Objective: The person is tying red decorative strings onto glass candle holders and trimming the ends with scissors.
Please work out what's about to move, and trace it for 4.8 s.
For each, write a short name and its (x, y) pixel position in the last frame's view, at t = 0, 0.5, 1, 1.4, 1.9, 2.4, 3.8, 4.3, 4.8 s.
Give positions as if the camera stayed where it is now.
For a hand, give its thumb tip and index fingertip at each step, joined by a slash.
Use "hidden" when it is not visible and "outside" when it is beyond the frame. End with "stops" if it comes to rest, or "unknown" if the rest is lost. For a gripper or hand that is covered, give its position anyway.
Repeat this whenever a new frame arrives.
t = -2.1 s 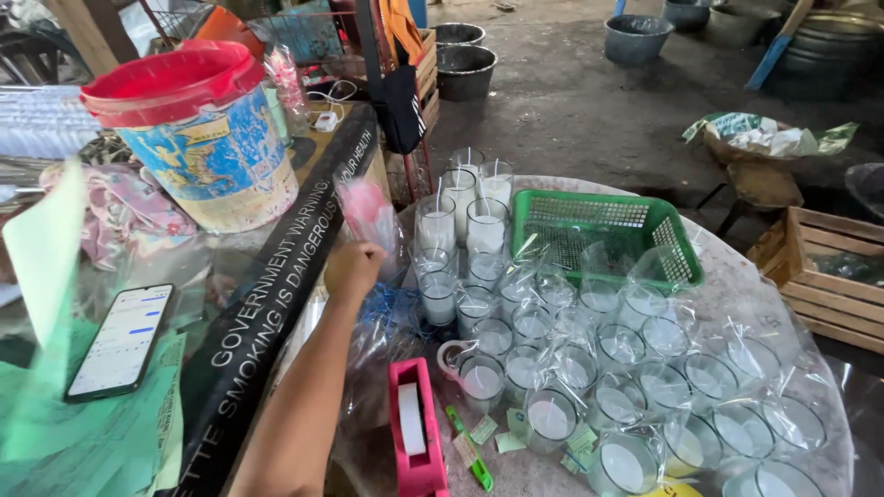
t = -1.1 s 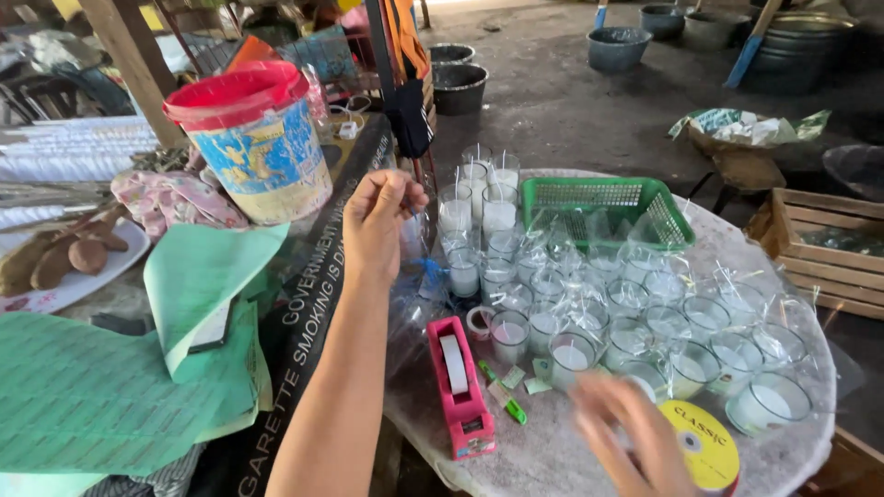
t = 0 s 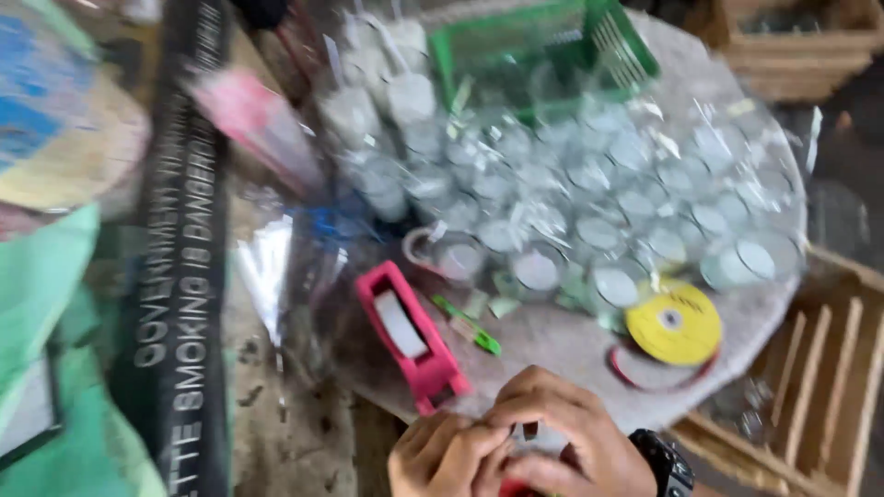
cellophane-wrapped glass candle: (613, 287) (613, 287) (596, 319) (549, 373) stops
thin blue string: hidden hidden (485, 411) (555, 409) (510, 418) hidden (506, 362) (502, 369) (520, 360)
left hand: (499, 425)/(500, 442) (572, 442)/(566, 450) (477, 448)/(488, 452) (539, 396)/(513, 350) (481, 406)/(485, 401) (494, 387)/(483, 352) (542, 409)/(513, 338) (546, 380)/(532, 345) (540, 363)/(526, 374)
right hand: (505, 464)/(489, 422) (666, 391)/(640, 393) (617, 349)/(616, 337) (584, 412)/(595, 380) (716, 354)/(696, 351) (658, 374)/(640, 329) (563, 408)/(554, 329) (560, 364)/(554, 360) (572, 381)/(566, 331)

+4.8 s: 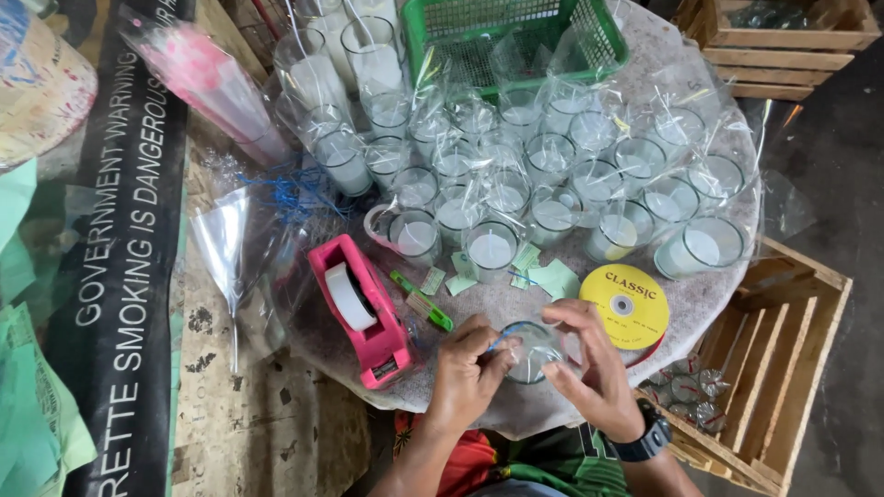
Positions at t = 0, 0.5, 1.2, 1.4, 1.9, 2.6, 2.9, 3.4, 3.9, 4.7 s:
cellophane-wrapped glass candle: (526, 352) (535, 354) (531, 349) (531, 350) (533, 353) (533, 354) (527, 357) (523, 358) (526, 359) (541, 388)
thin blue string: (497, 341) (513, 323) (504, 325) (504, 323) (512, 332) (520, 326) (507, 324) (503, 334) (492, 327) (525, 339)
left hand: (517, 346)/(501, 355) (529, 349)/(511, 354) (528, 346)/(512, 350) (528, 345)/(513, 353) (521, 349)/(504, 350) (530, 347)/(517, 338) (520, 351)/(509, 347) (515, 349)/(505, 347) (480, 336)/(500, 346) (500, 332)/(498, 345)
right hand: (546, 364)/(545, 316) (543, 348)/(551, 318) (555, 353)/(546, 313) (540, 368)/(539, 319) (547, 350)/(537, 339) (543, 353)/(530, 329) (534, 356)/(521, 332) (530, 357)/(515, 332) (554, 353)/(537, 348) (538, 389)/(529, 371)

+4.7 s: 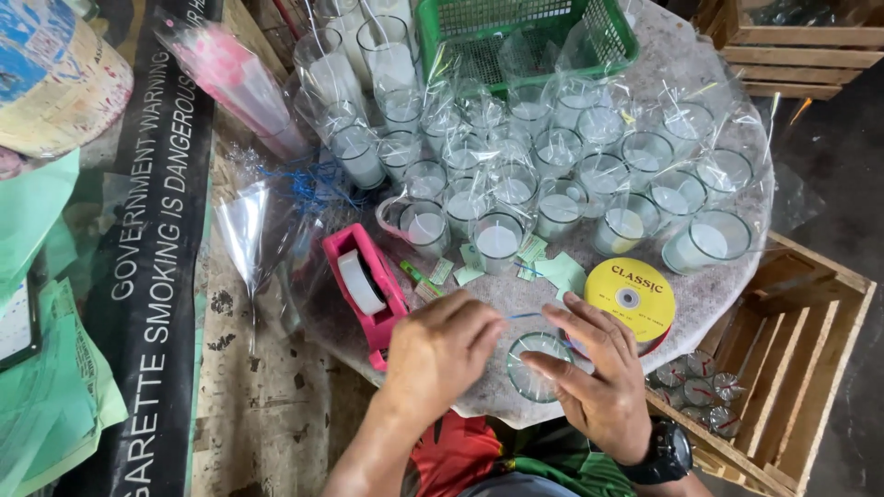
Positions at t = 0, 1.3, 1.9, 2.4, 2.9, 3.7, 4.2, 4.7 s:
cellophane-wrapped glass candle: (537, 366) (505, 426) (534, 317) (515, 321) (542, 329) (535, 339) stops
thin blue string: (522, 318) hidden (538, 327) (541, 323) (527, 363) (517, 351) (508, 354) (527, 321)
left hand: (499, 310)/(496, 323) (554, 379)/(553, 371) (525, 347)/(528, 351) (546, 350)/(540, 362) (520, 369)/(522, 379) (501, 358)/(498, 367) (497, 357)/(496, 373) (509, 342)/(503, 338)
right hand: (534, 366)/(525, 348) (578, 407)/(543, 414) (572, 308)/(544, 301) (557, 313)/(551, 318) (555, 319)/(551, 335) (545, 323)/(543, 333) (530, 353)/(521, 345) (535, 343)/(531, 340)

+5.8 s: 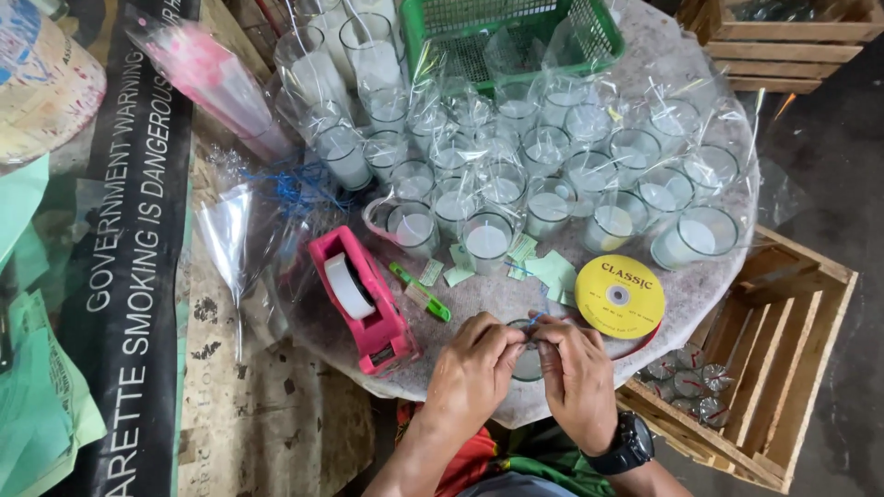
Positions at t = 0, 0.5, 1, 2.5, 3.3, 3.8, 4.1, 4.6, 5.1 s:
thin blue string: (529, 327) (523, 327) (522, 350) (520, 356) (512, 335) (508, 328) (527, 342) (538, 333) (534, 347)
left hand: (522, 342)/(516, 342) (521, 344)/(515, 352) (503, 345)/(490, 346) (497, 332)/(483, 333) (508, 317)/(506, 330) (501, 322)/(499, 332) (525, 377)/(533, 367) (533, 332)/(526, 330) (523, 335)/(519, 344)
right hand: (543, 343)/(535, 339) (515, 373)/(529, 350) (600, 394)/(600, 407) (555, 388)/(535, 376) (552, 383)/(535, 374) (530, 359)/(521, 362) (523, 330)/(525, 327) (551, 346)/(552, 344) (542, 358)/(540, 345)

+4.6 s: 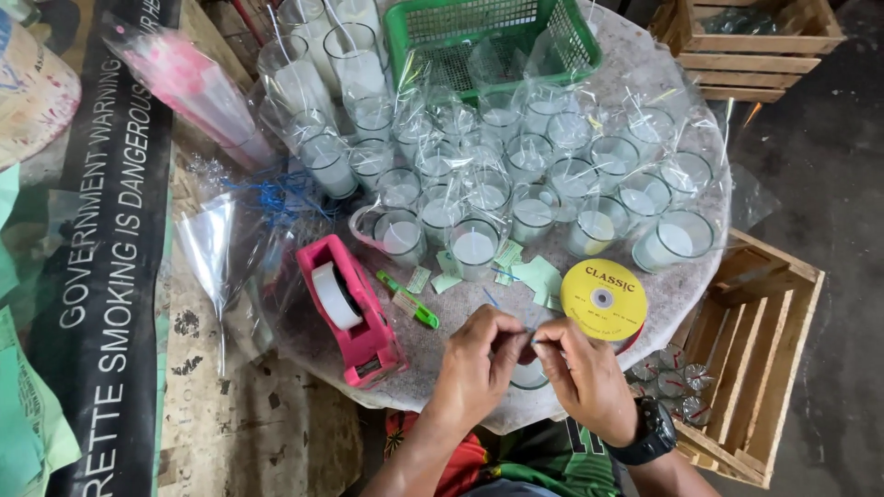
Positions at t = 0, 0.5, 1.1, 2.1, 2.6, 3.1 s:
thin blue string: (528, 335) (524, 349) (514, 348) (510, 354) (506, 326) (506, 326)
left hand: (523, 335)/(515, 333) (513, 337)/(509, 347) (470, 305)/(454, 312) (444, 316)/(458, 303) (397, 432)/(395, 434) (535, 455)/(533, 427)
right hand: (541, 348)/(541, 346) (532, 360)/(529, 348) (560, 384)/(555, 394) (541, 392)/(547, 390) (600, 395)/(598, 386) (643, 361)/(661, 324)

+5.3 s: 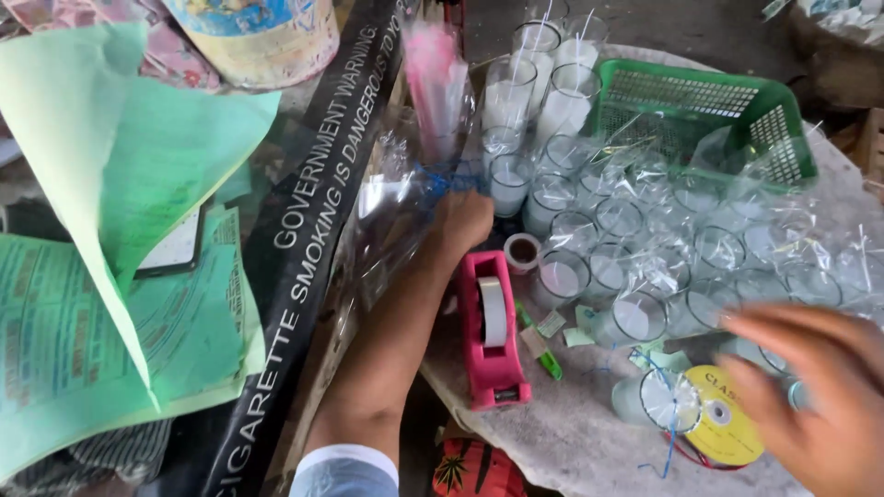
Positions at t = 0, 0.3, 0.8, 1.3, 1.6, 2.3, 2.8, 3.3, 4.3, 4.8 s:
cellophane-wrapped glass candle: (656, 400) (656, 400) (656, 400) (656, 400) (656, 400) (656, 400) (656, 400) (656, 400) (671, 380) (680, 391)
thin blue string: (673, 407) (673, 407) (673, 407) (673, 407) (673, 407) (673, 407) (673, 407) (673, 407) (681, 382) (739, 415)
cellophane-wrapped glass candle: (508, 185) (504, 187) (508, 185) (523, 151) (533, 130) (508, 195) (518, 203) stops
black-handled scissors: hidden hidden hidden (491, 203) (470, 183) (451, 160) (718, 496) outside (586, 492) (638, 466)
left hand: (479, 225)/(479, 232) (467, 202)/(460, 216) (499, 229)/(499, 227) (492, 218)/(491, 207) (479, 161)/(470, 162) (381, 155)/(399, 172) outside outside outside outside
right hand: (672, 340)/(675, 289) (513, 204)/(511, 189) (507, 182)/(515, 175) (531, 149)/(542, 145) (541, 127)/(557, 126) (509, 178)/(514, 175) outside/(661, 456) outside (643, 409)/(642, 395) (737, 438)/(705, 427)

